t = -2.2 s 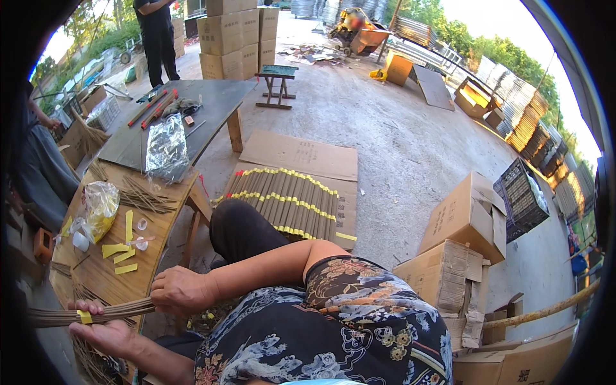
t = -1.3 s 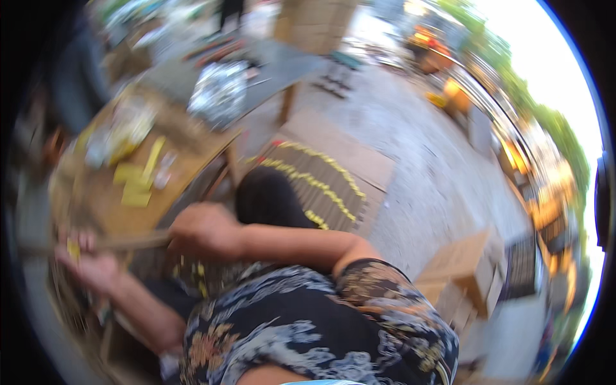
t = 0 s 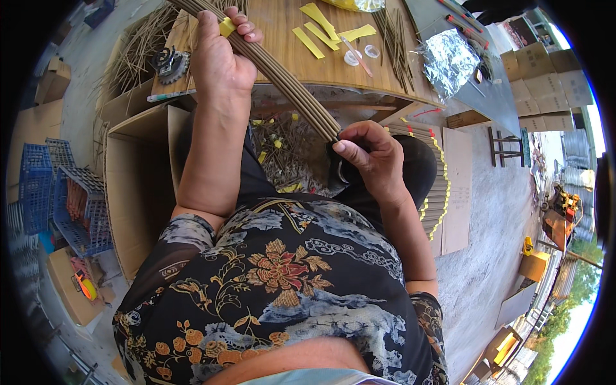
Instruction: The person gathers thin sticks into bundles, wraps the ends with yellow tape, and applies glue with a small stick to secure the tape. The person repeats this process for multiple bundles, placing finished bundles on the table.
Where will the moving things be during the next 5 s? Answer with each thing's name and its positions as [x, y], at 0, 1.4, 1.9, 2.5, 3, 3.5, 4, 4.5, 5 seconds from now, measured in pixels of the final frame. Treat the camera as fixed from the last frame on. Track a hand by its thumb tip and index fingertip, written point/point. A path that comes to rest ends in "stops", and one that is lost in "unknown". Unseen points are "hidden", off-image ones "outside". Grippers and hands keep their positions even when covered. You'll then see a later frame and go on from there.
bundle of thin brown sticks: [231, 32] outside outside [312, 63] [342, 94] [341, 104] [337, 79] [364, 96] [343, 95]
left hand: [195, 20]/[230, 14] outside outside outside outside outside outside outside [374, 35]/[371, 44]
right hand: [335, 146]/[344, 139] [353, 119]/[350, 127] [349, 102]/[354, 98] [318, 122]/[324, 119] [305, 93]/[317, 99] [311, 98]/[320, 107] [306, 88]/[313, 84] [336, 86]/[334, 91] [312, 101]/[313, 82]

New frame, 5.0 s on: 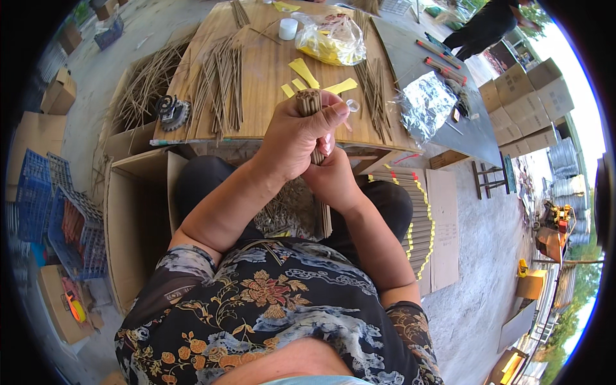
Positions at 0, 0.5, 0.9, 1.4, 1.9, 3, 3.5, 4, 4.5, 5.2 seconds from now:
bundle of thin brown sticks: [318, 157] [309, 149] [303, 144] [311, 136] [314, 136] [303, 218] [270, 238] [262, 221] [202, 206] [200, 211]
yellow paper tape strip: [289, 91] [289, 91] [289, 91] [289, 91] [289, 91] [289, 91] [289, 91] [289, 91] [292, 97] [284, 132]
left hand: [341, 105]/[340, 111] [330, 94]/[328, 99] [315, 81]/[313, 79] [320, 105]/[311, 83] [347, 110]/[342, 107] [354, 213]/[358, 199] [325, 195]/[325, 210] [290, 183]/[295, 207] [236, 139]/[244, 158] [235, 142]/[243, 160]
right hand: [293, 161]/[295, 143] [284, 151]/[291, 128] [291, 148]/[298, 134] [295, 141]/[304, 130] [286, 150]/[293, 127] [365, 178]/[369, 181] [325, 185]/[328, 180] [301, 200]/[300, 181] [284, 108]/[295, 97] [299, 139]/[297, 138]

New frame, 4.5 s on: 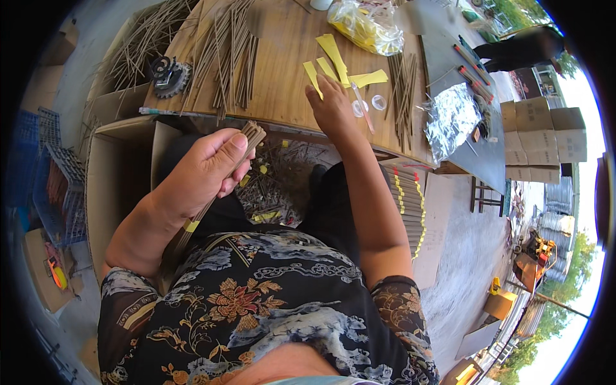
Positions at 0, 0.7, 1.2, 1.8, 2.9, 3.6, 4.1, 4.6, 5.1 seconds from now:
bundle of thin brown sticks: [195, 219] [193, 222] [220, 248] [258, 238] [263, 235] [274, 231] [294, 233] [300, 243] [300, 257]
yellow paper tape strip: [314, 79] [298, 119] [296, 203] [308, 204] [309, 192] [312, 195] [307, 190] [316, 206] [323, 234]
left hand: [243, 138]/[251, 160] [242, 139]/[249, 160] [277, 180]/[282, 188] [302, 202]/[305, 198] [303, 196]/[309, 204] [309, 203]/[315, 200] [314, 216]/[320, 184] [324, 227]/[309, 169] [334, 247]/[335, 239]
right hand: [303, 91]/[318, 79] [314, 129]/[312, 128] [299, 198]/[295, 189] [318, 211]/[311, 210] [311, 203]/[311, 207] [315, 206]/[322, 205] [323, 220]/[315, 203] [334, 238]/[325, 214] [333, 254]/[331, 240]

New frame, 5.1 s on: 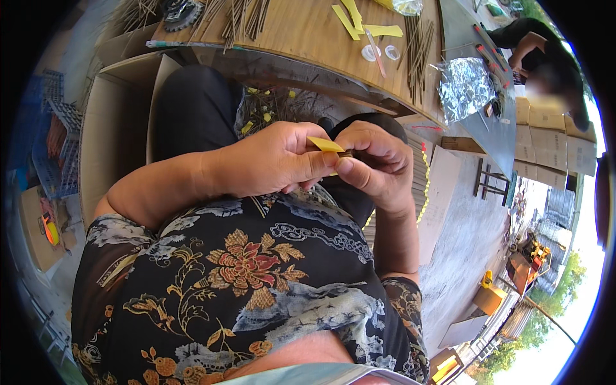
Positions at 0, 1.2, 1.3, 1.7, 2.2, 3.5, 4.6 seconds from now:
bundle of thin brown sticks: [298, 171] [302, 174] [290, 160] [268, 161] [258, 176] [393, 153] [313, 61]
yellow paper tape strip: [327, 145] [339, 175] [334, 151] [326, 121] [329, 133] [420, 152] outside
small flat glue stick: [374, 52] [374, 52] [374, 52] [374, 52] [374, 52] [374, 52] [362, 28]
left hand: [339, 160]/[339, 160] [335, 154]/[337, 166] [328, 137]/[330, 144] [321, 121]/[328, 122] [322, 118]/[333, 129] [432, 170]/[415, 163] outside
right hand: [337, 170]/[336, 154] [393, 169]/[367, 133] [377, 153]/[364, 127] [320, 138]/[334, 145] [325, 150]/[343, 144] [402, 192]/[437, 134] [369, 61]/[361, 50]

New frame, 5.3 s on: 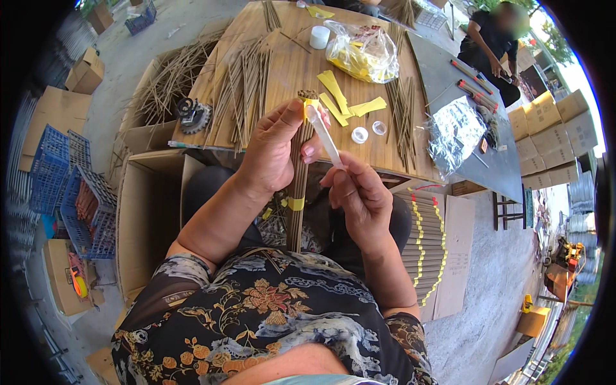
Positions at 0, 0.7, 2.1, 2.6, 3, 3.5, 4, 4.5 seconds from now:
bundle of thin brown sticks: [296, 196] [294, 204] [295, 204] [299, 201] [299, 181] [297, 178] [303, 202] [308, 238]
yellow paper tape strip: [310, 109] [306, 113] [313, 124] [311, 114] [315, 109] [324, 119] [337, 138] [340, 171]
small flat glue stick: [324, 137] [314, 131] [320, 150] [324, 158] [365, 128] [347, 138] stops
left hand: [292, 102]/[322, 115] [292, 106]/[321, 118] [296, 120]/[325, 126] [289, 102]/[323, 118] [302, 102]/[321, 113] [316, 115]/[329, 123] [332, 131]/[340, 137] [324, 161]/[357, 173]
right hand: [340, 179]/[335, 155] [337, 175]/[337, 150] [349, 177]/[335, 166] [355, 179]/[344, 166] [373, 146]/[374, 143] [369, 132]/[376, 121] [317, 169]/[342, 125] [340, 182]/[356, 157]

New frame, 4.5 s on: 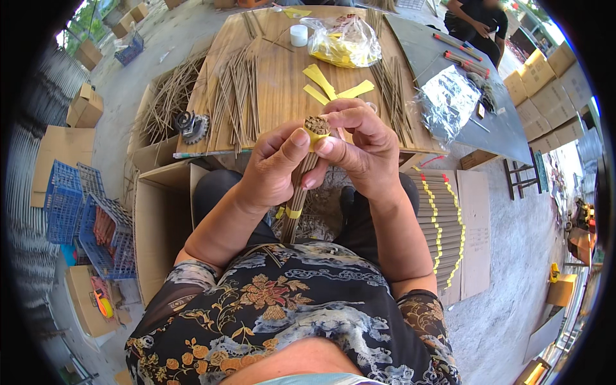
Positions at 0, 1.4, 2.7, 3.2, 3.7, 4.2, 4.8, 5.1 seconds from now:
bundle of thin brown sticks: [295, 206] [297, 170] [368, 125] [297, 158] [290, 156] [288, 158] [293, 151] [298, 155]
yellow paper tape strip: [316, 139] [290, 87] [270, 125] [330, 214] [329, 224] [330, 224] hidden hidden
left hand: [296, 131]/[334, 139] [271, 85]/[309, 83] [252, 110]/[272, 113] [251, 63]/[262, 56] [252, 57]/[261, 57] [247, 58]/[265, 57] [293, 103]/[285, 92] [293, 100]/[302, 108]
right hand: [317, 149]/[329, 125] [299, 164]/[291, 128] [379, 117]/[372, 96] [291, 164]/[295, 157] [268, 153]/[281, 159] [271, 156]/[279, 149] [283, 155]/[290, 121] [283, 165]/[291, 134]

